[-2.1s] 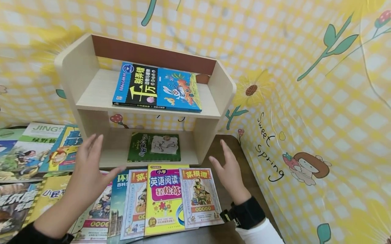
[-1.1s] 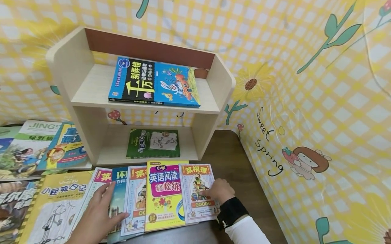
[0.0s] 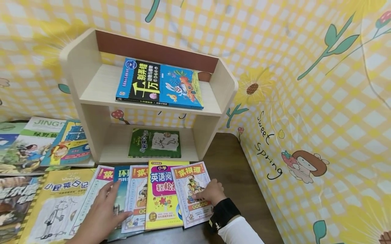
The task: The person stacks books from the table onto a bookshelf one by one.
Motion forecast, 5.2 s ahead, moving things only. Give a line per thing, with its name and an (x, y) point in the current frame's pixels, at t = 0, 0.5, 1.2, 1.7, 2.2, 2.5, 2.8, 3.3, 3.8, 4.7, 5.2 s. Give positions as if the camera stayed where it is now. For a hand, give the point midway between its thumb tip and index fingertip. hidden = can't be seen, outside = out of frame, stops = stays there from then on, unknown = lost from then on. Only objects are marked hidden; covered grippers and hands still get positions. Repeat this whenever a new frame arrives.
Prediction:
pale lavender illustrated book with red title banner: (193, 193) (193, 195) (194, 195) (181, 196) (165, 196) (163, 197) (162, 197) (161, 191) (151, 167) (152, 154) (156, 154)
left hand: (122, 194) (122, 197) (131, 194) (137, 192) (136, 190) (136, 189) (135, 189) (131, 187) (121, 173) (125, 161) (132, 158)
right hand: (196, 189) (196, 192) (201, 185) (189, 181) (172, 178) (170, 177) (168, 176) (168, 172) (180, 157) (168, 160) (169, 160)

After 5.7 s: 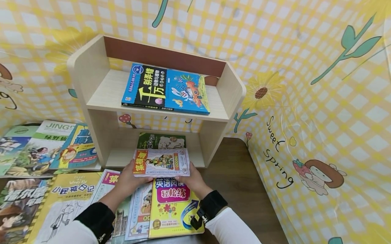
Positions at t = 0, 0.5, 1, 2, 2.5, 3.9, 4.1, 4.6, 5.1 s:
pale lavender illustrated book with red title banner: (161, 162) (161, 159) (162, 154) (162, 148) (163, 146) (163, 149) stops
left hand: (142, 165) (142, 165) (141, 161) (142, 155) (142, 154) (142, 172) (147, 184) (158, 200) (159, 200)
right hand: (173, 167) (174, 167) (176, 164) (175, 158) (174, 157) (179, 180) (178, 191) (190, 200) (195, 201)

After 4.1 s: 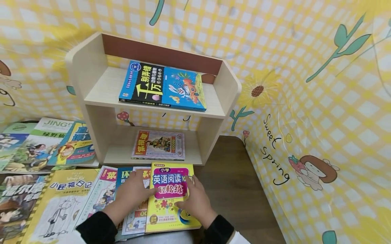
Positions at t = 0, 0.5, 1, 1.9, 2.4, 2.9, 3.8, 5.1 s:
yellow English reading workbook: (172, 196) (172, 196) (174, 195) (173, 191) (163, 185) (159, 179) (160, 181) (162, 191)
left hand: (144, 180) (155, 196) (156, 196) (155, 187) (140, 181) (134, 179) (126, 172) (127, 175)
right hand: (175, 187) (187, 196) (192, 197) (198, 192) (183, 185) (174, 187) (176, 183) (180, 182)

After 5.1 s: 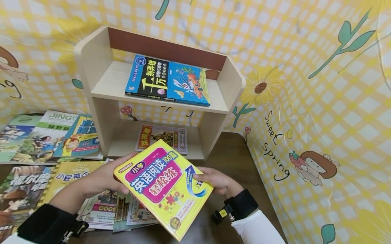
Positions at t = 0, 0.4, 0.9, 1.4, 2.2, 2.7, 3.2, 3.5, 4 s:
yellow English reading workbook: (165, 184) (163, 181) (160, 166) (158, 156) (157, 137) (164, 111) (166, 99) (166, 91) (168, 83)
left hand: (132, 167) (129, 166) (125, 161) (122, 159) (114, 149) (129, 115) (129, 102) (133, 96) (137, 88)
right hand: (183, 175) (187, 162) (192, 153) (189, 158) (195, 154) (196, 124) (197, 114) (196, 108) (193, 99)

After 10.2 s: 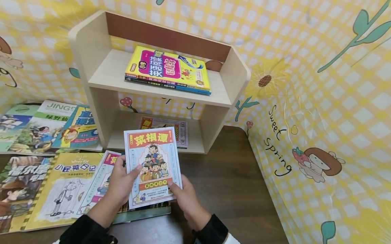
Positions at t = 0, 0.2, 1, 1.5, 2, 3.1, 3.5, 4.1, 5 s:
pale blue illustrated book with red title banner: (153, 166) (153, 167) (159, 175) (159, 186) (161, 184) (161, 170) (158, 162) (155, 156) (157, 155)
left hand: (130, 158) (131, 160) (130, 168) (126, 171) (130, 175) (130, 168) (126, 165) (123, 161) (130, 158)
right hand: (165, 176) (166, 174) (174, 177) (178, 181) (178, 177) (187, 152) (187, 152) (180, 163) (176, 163)

